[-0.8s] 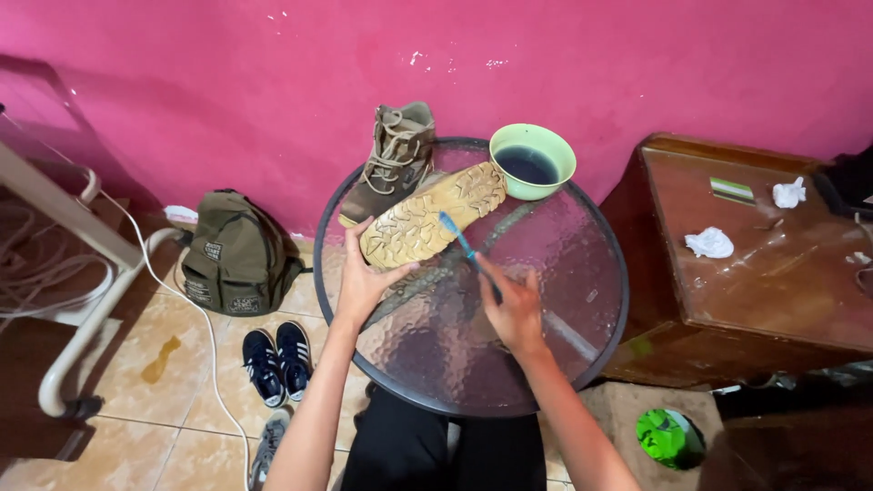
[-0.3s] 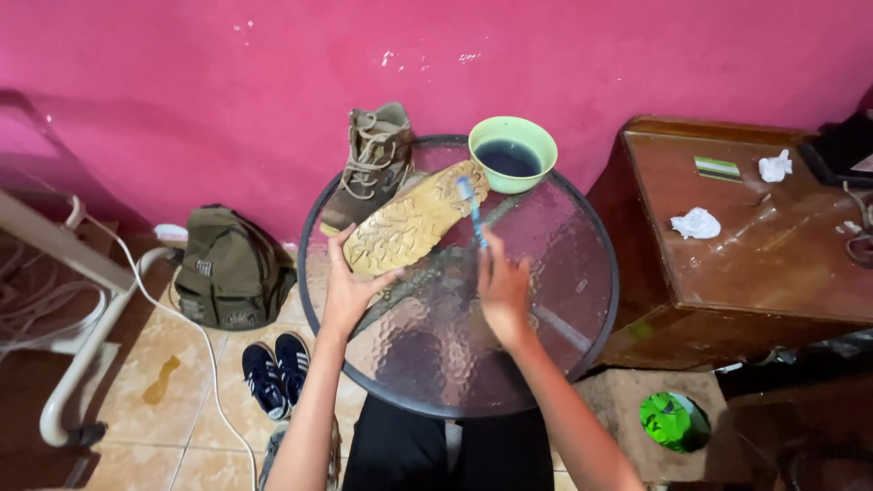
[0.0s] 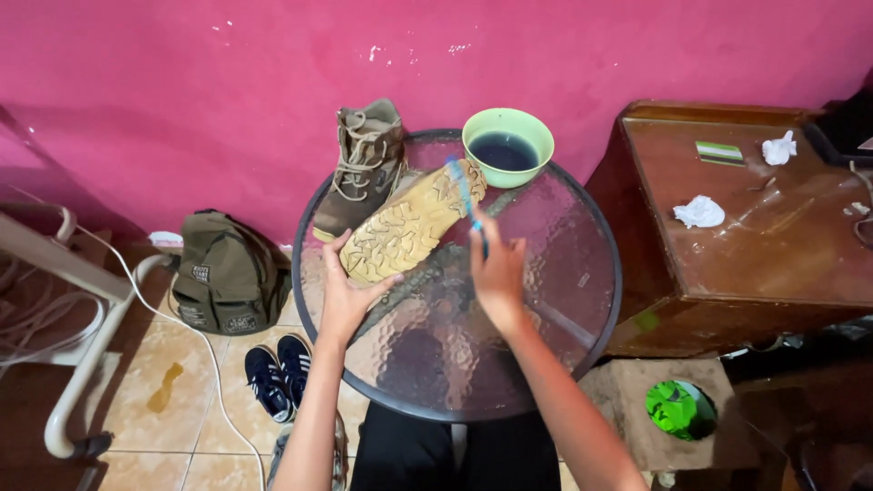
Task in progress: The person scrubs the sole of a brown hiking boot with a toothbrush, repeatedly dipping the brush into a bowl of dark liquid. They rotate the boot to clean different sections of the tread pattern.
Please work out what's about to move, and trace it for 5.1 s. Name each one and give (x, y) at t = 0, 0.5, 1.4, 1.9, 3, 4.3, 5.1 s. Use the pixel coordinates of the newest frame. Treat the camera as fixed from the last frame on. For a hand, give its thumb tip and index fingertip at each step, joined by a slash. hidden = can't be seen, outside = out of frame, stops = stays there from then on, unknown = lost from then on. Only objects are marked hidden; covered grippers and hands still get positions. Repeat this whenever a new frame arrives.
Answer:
blue toothbrush: (469, 202) (494, 201) (452, 230) (441, 239) (433, 245) (434, 259) (462, 247)
left hand: (400, 280)/(346, 233) (406, 285)/(353, 230) (406, 283)/(351, 228) (399, 278)/(343, 228) (391, 274)/(335, 224) (388, 274)/(333, 222) (397, 272)/(341, 222)
right hand: (476, 235)/(474, 215) (491, 228)/(493, 209) (465, 257)/(458, 235) (454, 266)/(447, 243) (455, 271)/(443, 252) (452, 288)/(446, 272) (472, 273)/(472, 251)

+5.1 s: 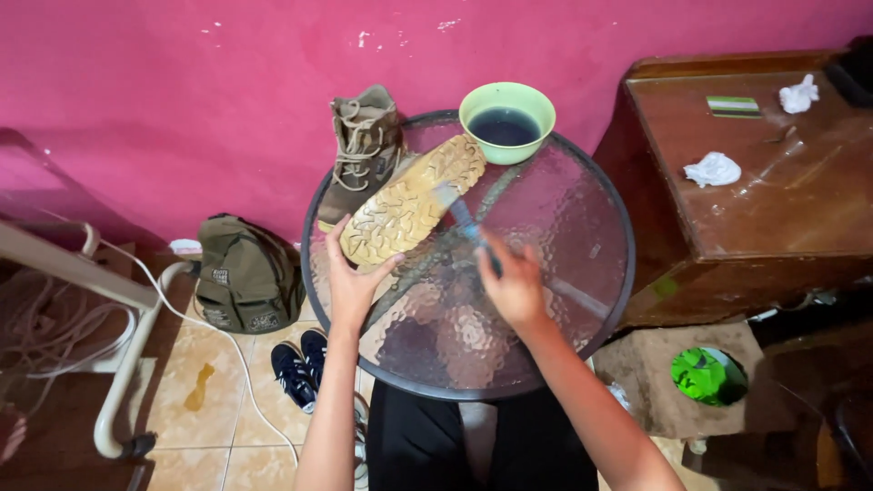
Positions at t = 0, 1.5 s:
blue toothbrush: (469, 228) (498, 177)
right hand: (482, 254)/(480, 231) (497, 200)/(497, 186)

